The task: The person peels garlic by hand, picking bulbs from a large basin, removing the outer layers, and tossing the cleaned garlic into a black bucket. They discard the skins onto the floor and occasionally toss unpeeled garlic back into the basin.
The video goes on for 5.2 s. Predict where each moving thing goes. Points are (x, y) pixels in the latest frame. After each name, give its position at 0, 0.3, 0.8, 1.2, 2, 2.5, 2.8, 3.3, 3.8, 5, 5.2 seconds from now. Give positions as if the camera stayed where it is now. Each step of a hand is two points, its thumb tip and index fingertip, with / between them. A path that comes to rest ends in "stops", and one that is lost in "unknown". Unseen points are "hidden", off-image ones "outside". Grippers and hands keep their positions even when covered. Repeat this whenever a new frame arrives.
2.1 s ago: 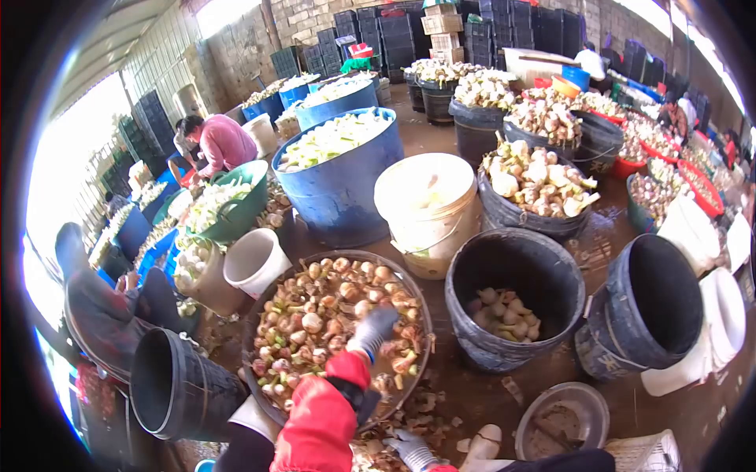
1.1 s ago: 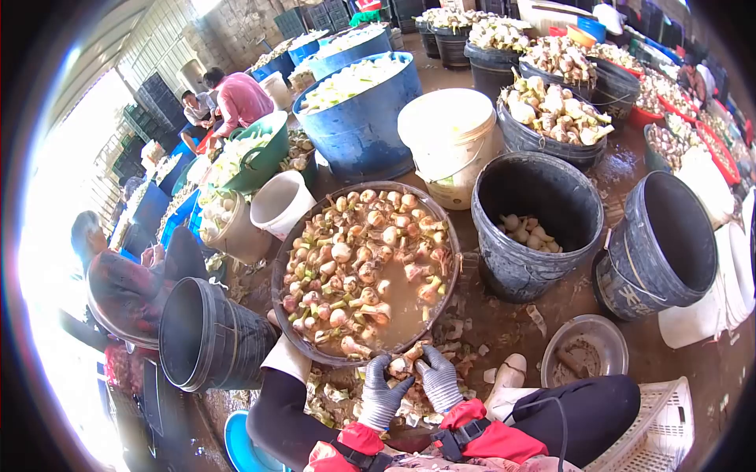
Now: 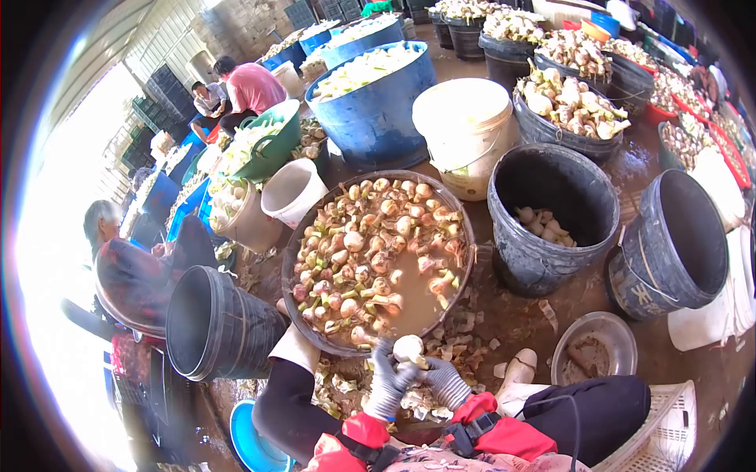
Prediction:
garlic bulb: (409, 349) (392, 359) (369, 369) (399, 376) (401, 306) hidden hidden hidden hidden hidden hidden
large garlic bulb: hidden hidden hidden hidden hidden hidden (397, 308) (401, 369) (406, 379) (391, 375) (385, 375)
left hand: (410, 357)/(391, 339) (373, 347)/(384, 347) (355, 354)/(358, 357) (396, 365)/(391, 363) (379, 293)/(394, 292) (415, 298)/(400, 281) (399, 320)/(391, 300) (399, 379)/(389, 359) (414, 389)/(396, 364) (368, 348)/(392, 355) (360, 345)/(378, 353)
right hand: (408, 377)/(406, 366) (409, 380)/(404, 375) (419, 375)/(418, 359) (413, 365)/(409, 349) (417, 396)/(408, 393) (414, 379)/(407, 372) (413, 369)/(411, 363) (414, 357)/(412, 345) (418, 371)/(414, 353) (407, 381)/(406, 368) (401, 391)/(399, 380)

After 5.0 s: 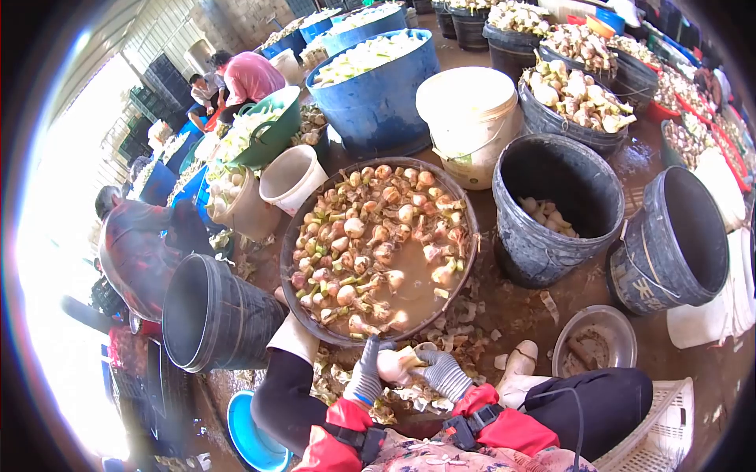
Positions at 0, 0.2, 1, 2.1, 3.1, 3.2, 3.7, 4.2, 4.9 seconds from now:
large garlic bulb: (392, 366) (386, 366) (357, 377) hidden hidden hidden hidden hidden hidden
garlic bulb: (398, 319) (398, 319) (398, 319) (398, 319) (405, 356) (406, 359) (406, 358) (408, 356) (400, 356)
left hand: (369, 338)/(393, 345) (361, 334)/(379, 343) (332, 358)/(361, 360) (422, 234)/(420, 242) (417, 363)/(401, 347) (420, 368)/(401, 351) (388, 351)/(411, 356) (414, 359)/(404, 342) (392, 345)/(402, 343)
right hand: (409, 372)/(408, 358) (402, 382)/(400, 371) (446, 352)/(445, 344) (419, 366)/(422, 364) (421, 350)/(418, 338) (419, 355)/(416, 342) stops

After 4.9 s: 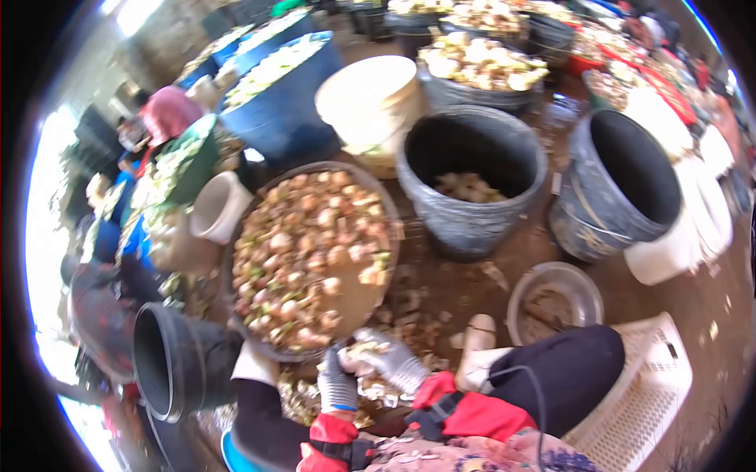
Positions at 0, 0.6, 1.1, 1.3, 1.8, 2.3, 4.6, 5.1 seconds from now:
garlic bulb: (347, 359) (325, 380) (347, 376) (340, 373) (343, 373) (344, 364) hidden hidden
bunch of garlic skins: hidden (332, 386) (332, 386) (332, 386) (332, 386) (332, 386) (377, 343) (421, 352)
left hand: (334, 350)/(344, 346) (296, 372)/(312, 367) (329, 364)/(349, 364) (326, 365)/(338, 366) (334, 368)/(343, 367) (322, 365)/(333, 360) (377, 353)/(391, 358) (411, 339)/(409, 319)
right hand: (361, 356)/(357, 339) (411, 314)/(410, 315) (355, 372)/(353, 364) (359, 353)/(358, 355) (354, 386)/(353, 380) (375, 350)/(370, 334) (395, 347)/(390, 355) (438, 331)/(424, 327)

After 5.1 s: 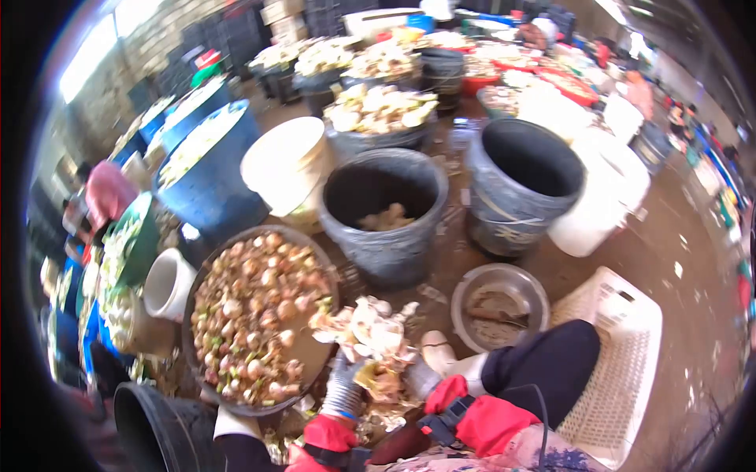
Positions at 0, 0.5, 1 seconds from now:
bunch of garlic skins: (369, 342) (725, 255) (611, 396)
left hand: (368, 359)/(361, 343) (662, 237)/(654, 201) (617, 290)/(606, 279)
right hand: (390, 347)/(377, 348) (629, 251)/(630, 230) (613, 404)/(619, 398)

